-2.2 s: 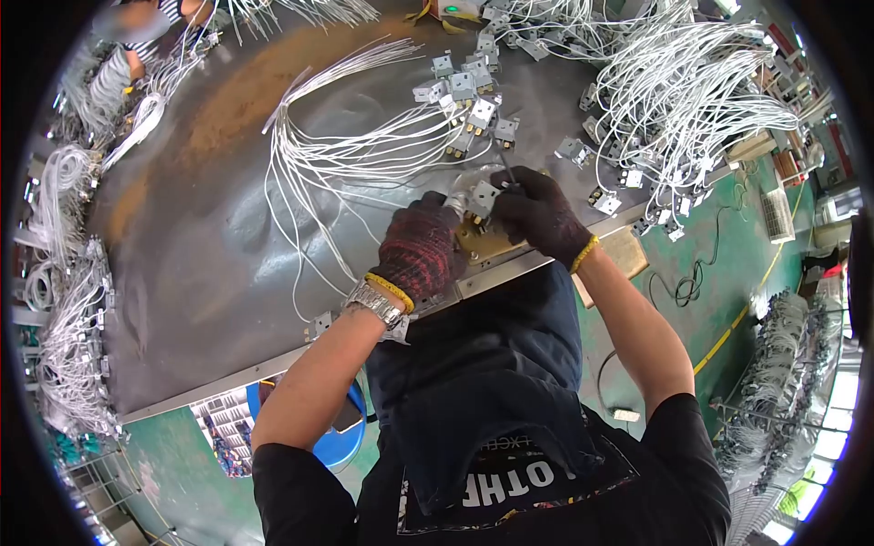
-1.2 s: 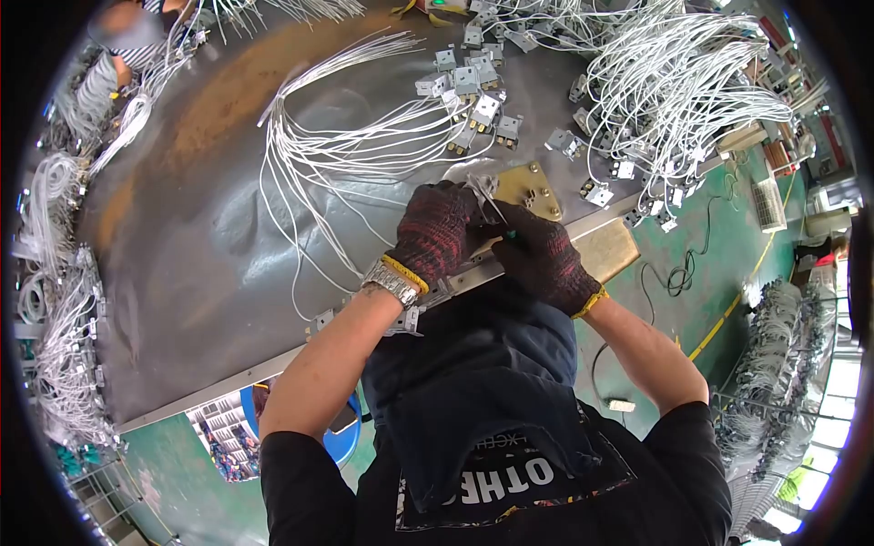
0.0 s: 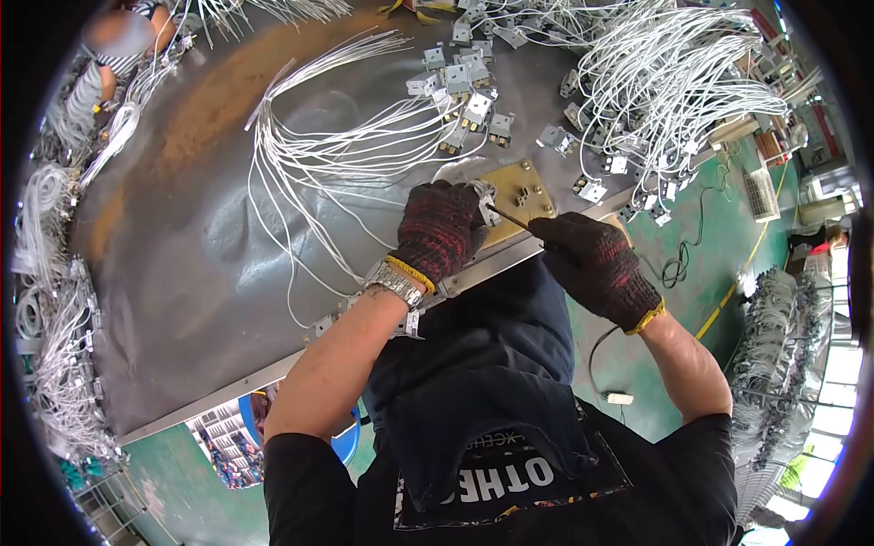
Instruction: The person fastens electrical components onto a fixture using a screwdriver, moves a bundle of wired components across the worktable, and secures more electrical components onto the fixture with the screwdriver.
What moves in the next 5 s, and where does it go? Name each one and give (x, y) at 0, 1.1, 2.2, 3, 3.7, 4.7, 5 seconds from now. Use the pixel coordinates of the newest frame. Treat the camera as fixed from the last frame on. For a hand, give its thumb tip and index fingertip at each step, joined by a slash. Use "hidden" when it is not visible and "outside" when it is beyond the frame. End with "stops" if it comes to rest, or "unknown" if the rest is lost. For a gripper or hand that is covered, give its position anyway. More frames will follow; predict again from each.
green-handled screwdriver: (523, 225) (514, 139) (498, 136) (503, 183) (505, 209) (520, 223) (524, 229)
wired socket with metal bracket: (485, 203) (460, 241) hidden hidden hidden hidden hidden
wired socket with metal bracket: (500, 127) (500, 127) (483, 161) (477, 203) (485, 205) stops
left hand: (484, 233)/(479, 200) (489, 278)/(453, 245) (460, 237)/(431, 225) (468, 247)/(444, 219) (486, 234)/(467, 210) (486, 225)/(471, 203) (486, 225)/(473, 201)
right hand: (555, 254)/(540, 226) (512, 167)/(519, 128) (495, 170)/(500, 154) (489, 212)/(494, 197) (500, 236)/(497, 213) (548, 251)/(533, 228) (554, 251)/(539, 230)

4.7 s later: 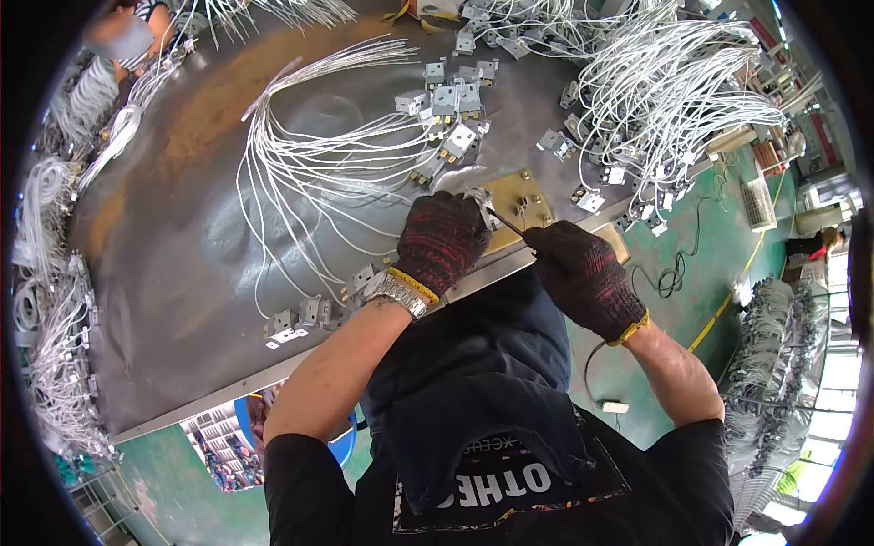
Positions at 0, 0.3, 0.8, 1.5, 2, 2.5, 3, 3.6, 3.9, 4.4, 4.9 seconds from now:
green-handled screwdriver: (519, 232) (523, 238) (531, 213) (477, 187) (488, 210) (486, 199) (518, 199) (489, 203) (480, 220) (511, 216) (532, 226)
bundle of white wires: (311, 156) (311, 156) (311, 156) (311, 156) (311, 156) (332, 150) (340, 159) (335, 154) stops
wired socket with metal bracket: (483, 209) (485, 211) (484, 212) (493, 283) stops
wired socket with metal bracket: hidden hidden hidden (416, 159) (416, 159) (459, 206) (478, 212) (475, 210) (468, 204) (482, 211) (485, 212)
left hand: (486, 233)/(471, 212) (486, 234)/(473, 210) (488, 236)/(469, 216) (442, 230)/(403, 189) (426, 216)/(394, 169) (442, 238)/(421, 204) (482, 260)/(463, 206) (470, 236)/(452, 220) (472, 238)/(461, 225) (478, 243)/(466, 215) (485, 237)/(479, 200)
right hand: (546, 260)/(531, 237) (552, 260)/(537, 239) (550, 251)/(541, 214) (478, 216)/(478, 184) (494, 240)/(492, 207) (480, 236)/(480, 205) (492, 220)/(493, 203) (485, 226)/(487, 211) (477, 239)/(476, 222) (498, 242)/(499, 218) (558, 255)/(542, 225)

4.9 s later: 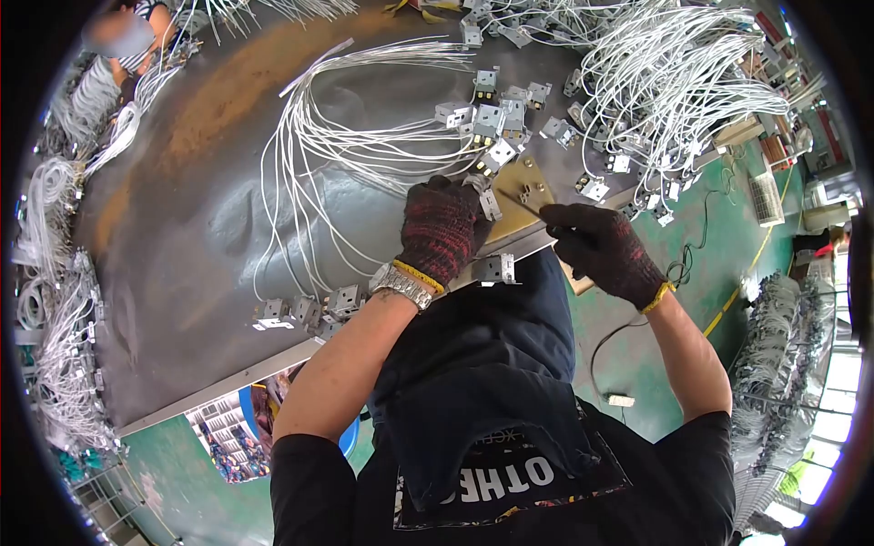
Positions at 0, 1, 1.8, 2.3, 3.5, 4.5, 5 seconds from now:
green-handled screwdriver: (534, 213) (527, 218) (514, 144) (505, 186) (482, 209) (522, 221) (530, 226)
wired socket with metal bracket: (486, 199) (484, 200) (447, 241) hidden hidden hidden hidden
wired socket with metal bracket: (498, 154) (498, 154) (488, 160) (472, 194) (476, 188) (484, 194) (486, 197)
left hand: (487, 224)/(481, 187) (492, 223)/(477, 185) (442, 256)/(423, 236) (453, 238)/(448, 195) (474, 220)/(468, 199) (478, 222)/(474, 195) (483, 222)/(474, 195)
right hand: (561, 242)/(545, 212) (551, 248)/(539, 221) (500, 168)/(507, 142) (490, 208)/(496, 194) (490, 230)/(485, 210) (551, 245)/(537, 221) (554, 247)/(541, 224)

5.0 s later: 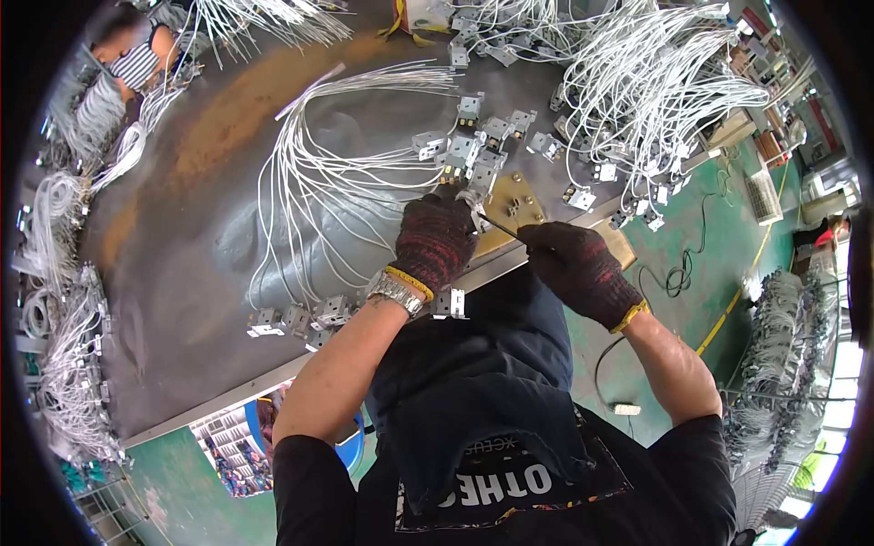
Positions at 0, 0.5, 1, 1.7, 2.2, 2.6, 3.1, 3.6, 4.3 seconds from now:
green-handled screwdriver: (516, 236) (516, 190) (499, 165) (496, 196) (492, 197) (480, 217) (503, 213) (513, 232) (510, 233)
wired socket with metal bracket: (475, 212) (441, 281) hidden hidden hidden hidden hidden hidden hidden
wired socket with metal bracket: (485, 171) (485, 171) (473, 182) (466, 218) (470, 207) (464, 213) (474, 216) stops
left hand: (474, 235)/(465, 210) (474, 250)/(448, 260) (451, 255)/(423, 230) (462, 248)/(447, 202) (468, 240)/(455, 213) (465, 239)/(451, 222) (475, 241)/(466, 213) stops
right hand: (540, 255)/(527, 233) (506, 213)/(508, 177) (486, 195)/(483, 174) (478, 225)/(480, 208) (479, 222)/(483, 205) (475, 237)/(476, 218) (510, 240)/(501, 220) (542, 252)/(527, 233) (535, 252)/(523, 234)

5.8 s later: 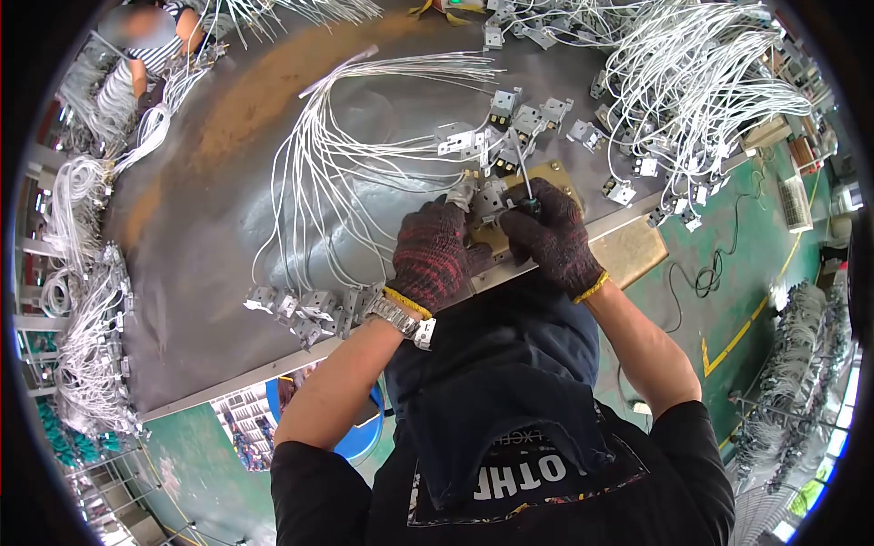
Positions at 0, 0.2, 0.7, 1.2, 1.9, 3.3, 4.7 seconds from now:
green-handled screwdriver: (529, 191) (534, 197) (526, 194) (525, 206) (543, 226) (551, 224) hidden
wired socket with metal bracket: (490, 199) (499, 209) (496, 206) (504, 200) (508, 199) (511, 198) (414, 292)
left hand: (489, 256)/(467, 202) (490, 254)/(481, 197) (494, 247)/(474, 221) (502, 225)/(497, 201) (510, 222)/(503, 188) (517, 222)/(503, 190) (440, 304)/(396, 298)
right hand: (504, 218)/(503, 206) (513, 226)/(517, 215) (513, 219)/(516, 208) (513, 230)/(515, 213) (573, 250)/(555, 223) (576, 249)/(563, 229) (479, 193)/(476, 177)

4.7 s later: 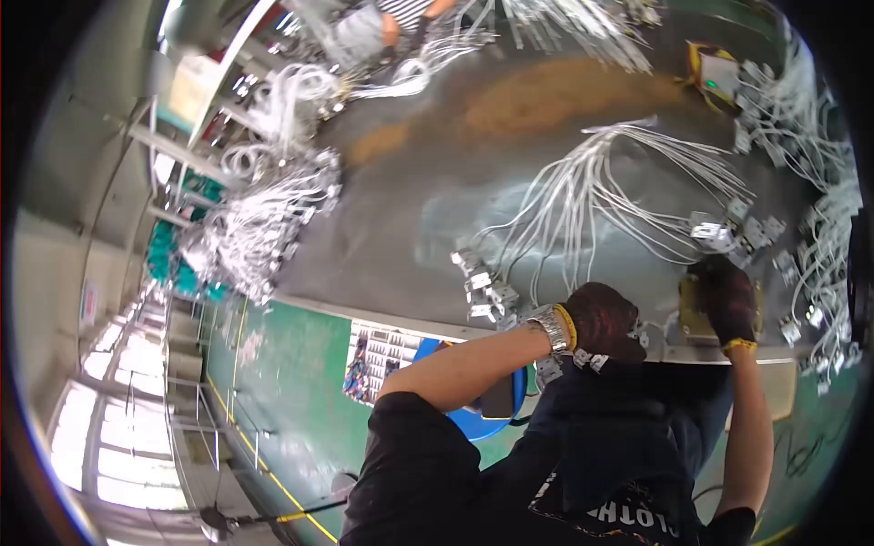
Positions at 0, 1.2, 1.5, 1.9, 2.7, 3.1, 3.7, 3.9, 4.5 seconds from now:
green-handled screwdriver: hidden (715, 291) (721, 294) (740, 299) (731, 301) (725, 302) (744, 317) (740, 332) (738, 328)
wired socket with metal bracket: (639, 334) (670, 329) (670, 329) (670, 329) (670, 329) (670, 329) hidden hidden hidden
wired socket with metal bracket: (710, 231) (702, 228) (699, 209) (690, 290) (716, 293) stops
left hand: (642, 354)/(609, 332) (691, 243)/(692, 201) (703, 221)/(705, 189) (677, 283)/(690, 274) (699, 296)/(701, 283) (701, 305)/(701, 287) (710, 323)/(710, 297) (711, 324)/(719, 292) (707, 321)/(718, 288)
right hand: (700, 280)/(702, 266) (706, 303)/(714, 288) (709, 309)/(716, 297) (719, 312)/(721, 301) (713, 315)/(719, 297) (711, 317)/(718, 297) (742, 349)/(747, 317) (747, 360)/(747, 330) (749, 358)/(746, 332)

